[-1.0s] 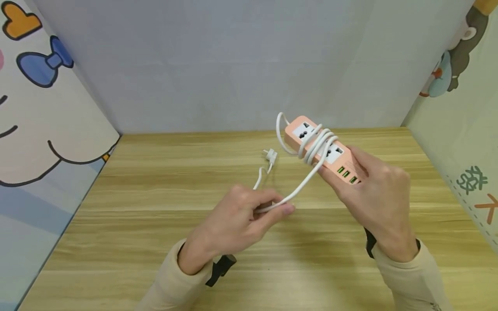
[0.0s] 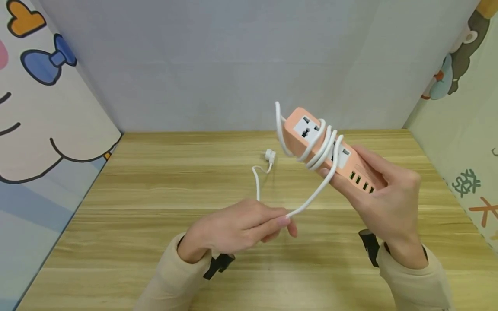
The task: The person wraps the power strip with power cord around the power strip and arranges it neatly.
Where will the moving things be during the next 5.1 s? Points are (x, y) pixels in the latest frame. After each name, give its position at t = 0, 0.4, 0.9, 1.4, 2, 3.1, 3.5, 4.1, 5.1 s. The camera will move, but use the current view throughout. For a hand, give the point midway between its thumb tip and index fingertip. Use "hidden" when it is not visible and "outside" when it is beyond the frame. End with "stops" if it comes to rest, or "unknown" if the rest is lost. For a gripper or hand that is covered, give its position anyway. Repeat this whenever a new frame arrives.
pink power strip with white cord: (333, 151) (328, 157) (324, 165) (320, 175) (316, 197) (300, 238) (295, 253) (296, 262) (296, 255)
left hand: (285, 224) (282, 220) (278, 218) (270, 206) (264, 185) (252, 179) (252, 181) (252, 182) (255, 186)
right hand: (328, 160) (324, 165) (321, 173) (319, 182) (319, 201) (301, 235) (296, 250) (298, 262) (298, 257)

